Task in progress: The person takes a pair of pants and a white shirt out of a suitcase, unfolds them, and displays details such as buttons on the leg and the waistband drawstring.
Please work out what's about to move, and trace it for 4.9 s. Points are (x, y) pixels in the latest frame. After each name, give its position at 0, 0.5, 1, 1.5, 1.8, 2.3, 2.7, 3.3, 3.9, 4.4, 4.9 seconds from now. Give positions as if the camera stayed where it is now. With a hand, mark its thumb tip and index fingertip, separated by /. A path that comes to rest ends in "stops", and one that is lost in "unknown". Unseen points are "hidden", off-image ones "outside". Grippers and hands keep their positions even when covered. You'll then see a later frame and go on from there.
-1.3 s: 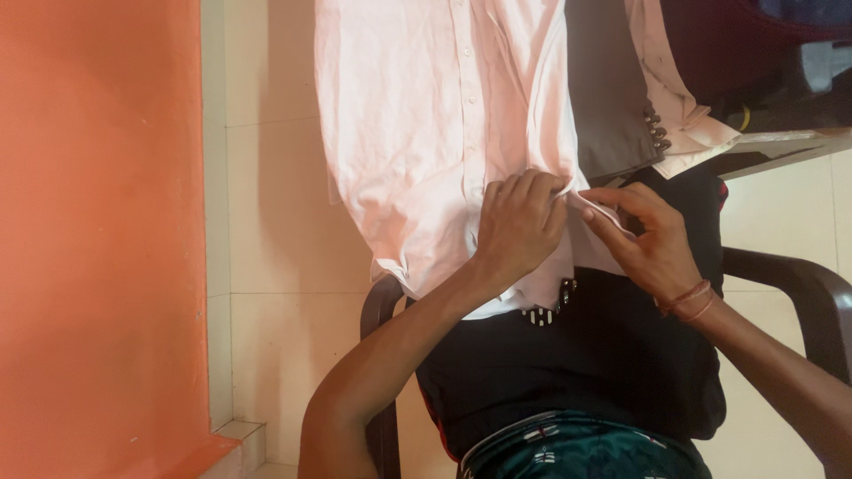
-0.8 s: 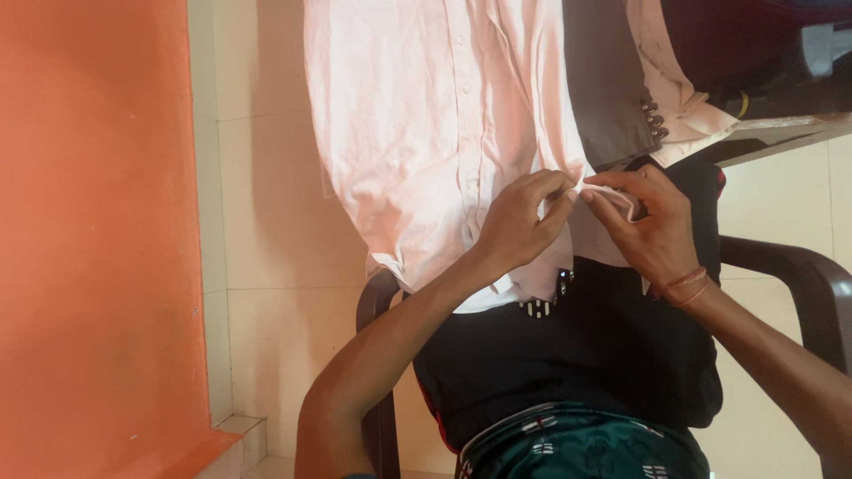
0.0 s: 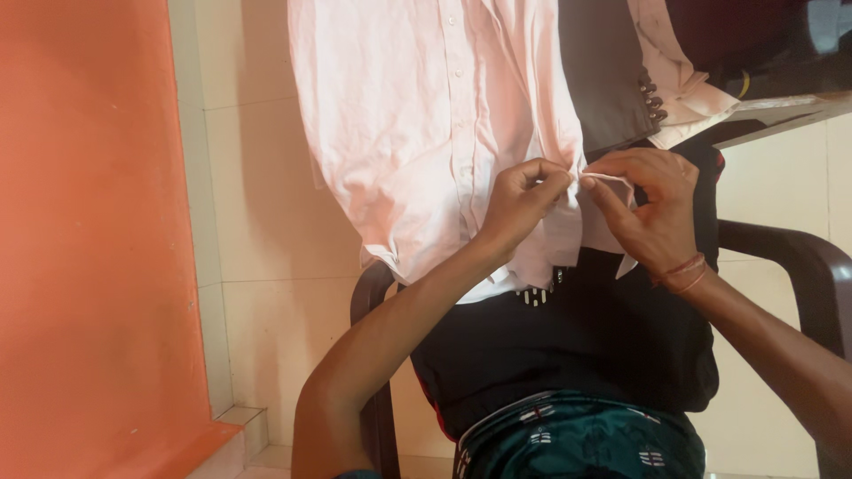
left hand: (568, 178)/(571, 186) (568, 180)/(570, 191) (568, 184)/(575, 191) (569, 188)/(572, 188) (572, 189)/(574, 190) (565, 181)/(564, 187) (564, 177)/(566, 185) (566, 176)/(570, 180) (574, 183)/(572, 186) (567, 186)/(562, 181) (556, 173)/(551, 171)
right hand: (583, 183)/(595, 173) (587, 187)/(591, 173) (588, 187)/(589, 176) (586, 187)/(587, 180) (587, 189)/(586, 183) (580, 192)/(586, 179) (582, 191)/(588, 175) (583, 186)/(589, 173) (588, 178)/(589, 176) (613, 162)/(601, 165) (614, 160)/(602, 164)

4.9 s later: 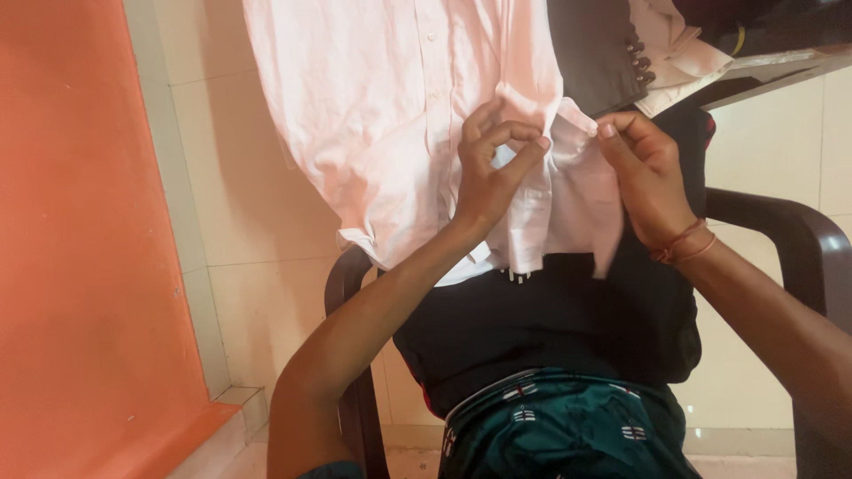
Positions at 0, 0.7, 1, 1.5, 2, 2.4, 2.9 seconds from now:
left hand: (542, 146)/(536, 144) (555, 157)/(563, 123) (550, 160)/(569, 124) (562, 186)/(560, 129) (600, 238)/(620, 186) (547, 157)/(550, 133) (597, 224)/(585, 163)
right hand: (603, 129)/(589, 134) (578, 163)/(557, 169) (575, 167)/(548, 177) (619, 128)/(597, 141) (608, 149)/(578, 159) (664, 114)/(609, 106) (647, 108)/(613, 101)

